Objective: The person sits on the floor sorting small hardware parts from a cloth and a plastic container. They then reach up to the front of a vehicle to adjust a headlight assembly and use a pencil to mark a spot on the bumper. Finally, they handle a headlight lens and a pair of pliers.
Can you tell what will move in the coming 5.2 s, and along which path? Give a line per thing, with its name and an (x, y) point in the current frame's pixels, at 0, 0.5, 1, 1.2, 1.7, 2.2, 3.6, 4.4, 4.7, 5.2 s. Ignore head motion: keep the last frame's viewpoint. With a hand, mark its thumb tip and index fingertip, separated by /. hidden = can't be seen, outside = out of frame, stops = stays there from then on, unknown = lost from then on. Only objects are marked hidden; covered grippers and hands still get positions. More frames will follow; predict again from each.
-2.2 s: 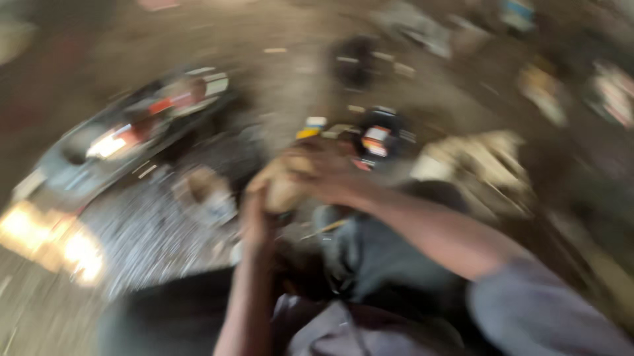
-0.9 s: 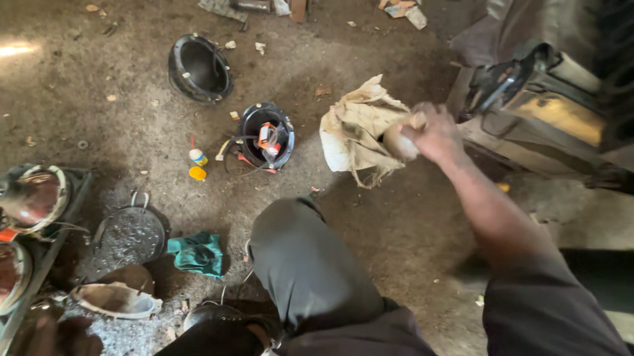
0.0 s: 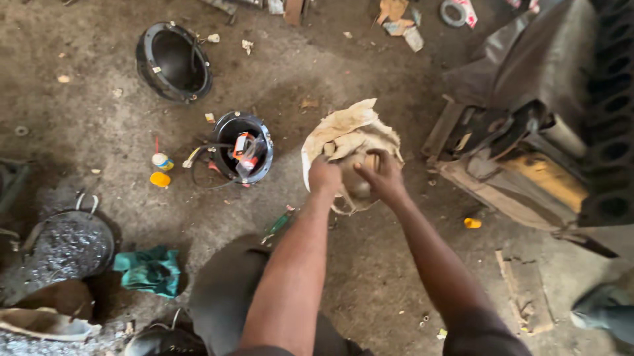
beige cloth sack: (352, 148) (342, 138) hidden hidden hidden (239, 215) (239, 215) hidden hidden hidden
left hand: (333, 160)/(329, 148) (334, 140)/(322, 133) outside outside outside outside outside unknown
right hand: (355, 165)/(371, 148) (340, 158)/(334, 136) (155, 231)/(108, 211) outside outside outside outside (18, 179)/(20, 174) outside outside

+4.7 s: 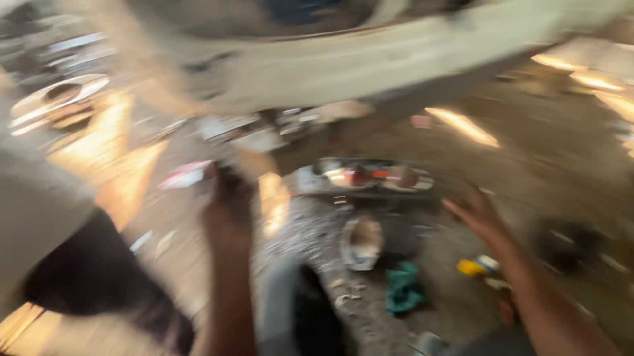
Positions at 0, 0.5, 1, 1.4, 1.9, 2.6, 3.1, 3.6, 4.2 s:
small headlight bulb with dark base: (224, 173) (105, 105) outside outside outside (35, 58) hidden hidden hidden
left hand: (209, 173)/(218, 166) (94, 108)/(77, 92) outside outside outside (16, 49)/(26, 46) outside outside (471, 17)/(470, 12)
right hand: (446, 205)/(469, 184) (471, 151)/(478, 129) (450, 234)/(456, 224) (448, 242)/(453, 231) (443, 249)/(447, 235) (444, 249)/(446, 235) (442, 249)/(443, 235) (442, 242)/(444, 228) (452, 237)/(454, 229)

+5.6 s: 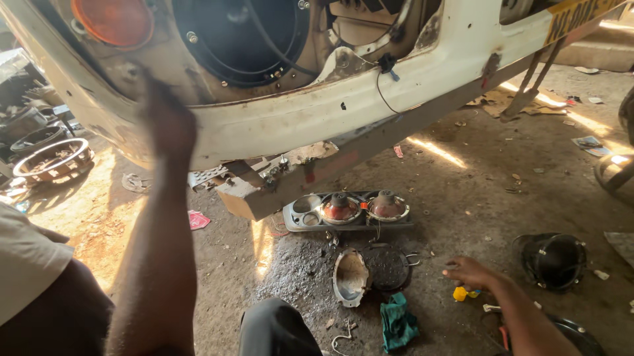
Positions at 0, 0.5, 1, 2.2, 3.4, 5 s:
small headlight bulb with dark base: hidden (389, 46) hidden outside hidden hidden
left hand: (165, 96)/(142, 62) (383, 64)/(371, 53) (67, 131)/(62, 125) outside (427, 194)/(441, 180) (233, 292)/(240, 289)
right hand: (434, 272)/(438, 261) (436, 269)/(439, 260) (372, 203)/(376, 199) (261, 102)/(279, 89) (260, 106)/(275, 92) (259, 103)/(273, 87)

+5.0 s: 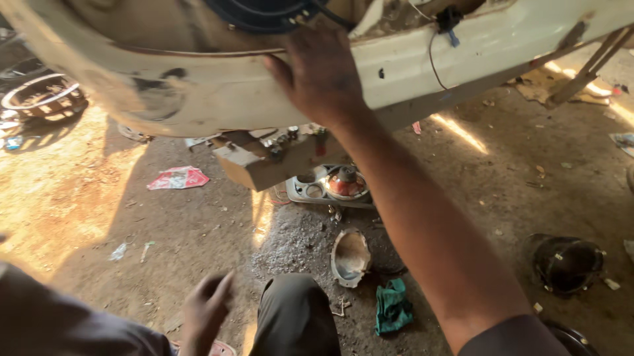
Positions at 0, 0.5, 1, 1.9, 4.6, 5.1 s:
black-sleeved cable with connector: (332, 15) (332, 15) (332, 15) hidden (311, 39) (303, 49)
left hand: (225, 271)/(233, 267) (222, 332)/(229, 330) (227, 314)/(232, 313) unknown

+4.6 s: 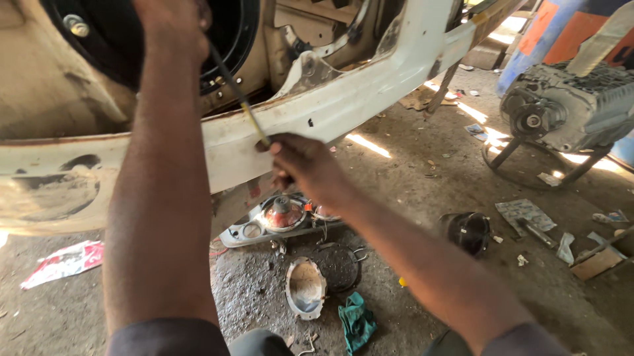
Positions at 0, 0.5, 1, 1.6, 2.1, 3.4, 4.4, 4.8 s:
black-sleeved cable with connector: (238, 94) (233, 104) (240, 112) hidden hidden hidden hidden hidden
right hand: (274, 148)/(260, 152) (266, 157)/(250, 158) (296, 162)/(285, 158) (374, 245)/(346, 249) (410, 254)/(407, 252) (458, 269)/(458, 256) (391, 274)/(401, 261) (378, 271)/(385, 256)

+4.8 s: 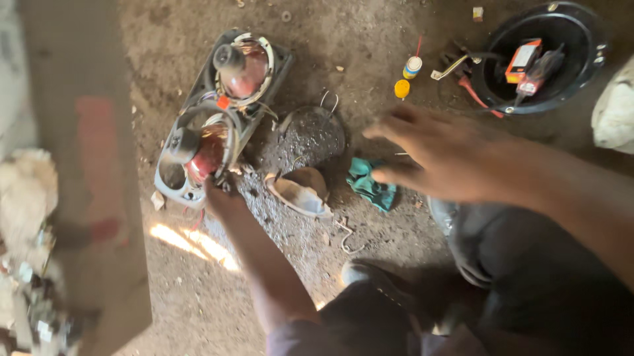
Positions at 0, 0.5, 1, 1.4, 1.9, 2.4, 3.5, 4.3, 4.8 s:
round headlight with red back: (201, 150) (312, 252) outside outside outside outside (329, 335) (321, 332) (305, 240)
left hand: (204, 170)/(208, 165) (274, 295)/(258, 272) outside outside outside outside outside/(330, 329) outside outside
right hand: (376, 182)/(370, 133) (326, 143)/(315, 146) (575, 320)/(453, 235) (488, 304)/(398, 220) (343, 218)/(322, 247) (343, 260)/(311, 259) (349, 225)/(328, 226) (364, 208)/(336, 205) (362, 170)/(327, 178)

